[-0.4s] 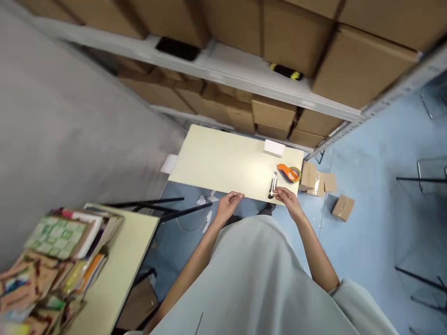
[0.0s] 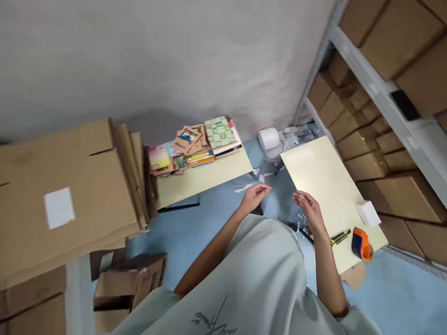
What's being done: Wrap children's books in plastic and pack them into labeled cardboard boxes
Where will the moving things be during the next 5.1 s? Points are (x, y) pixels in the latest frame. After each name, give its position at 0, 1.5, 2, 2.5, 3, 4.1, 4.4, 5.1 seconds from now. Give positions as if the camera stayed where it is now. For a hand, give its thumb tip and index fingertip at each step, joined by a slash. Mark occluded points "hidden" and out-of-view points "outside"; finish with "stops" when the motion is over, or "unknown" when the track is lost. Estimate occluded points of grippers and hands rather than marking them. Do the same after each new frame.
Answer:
green checkered children's book: (219, 133) (220, 134) (260, 135) (323, 177) (353, 196) (355, 179) (359, 178) (366, 186)
left hand: (270, 190)/(269, 191) (213, 140)/(215, 145) (245, 139)/(249, 141) (307, 172)/(306, 171) (354, 186)/(339, 186) (351, 170)/(340, 173) (356, 168)/(345, 170) (365, 182)/(355, 176)
right hand: (301, 195)/(296, 193) (234, 139)/(233, 137) (265, 137)/(268, 142) (332, 182)/(327, 182) (367, 204)/(357, 201) (364, 182)/(354, 187) (362, 182)/(355, 185) (372, 195)/(367, 194)

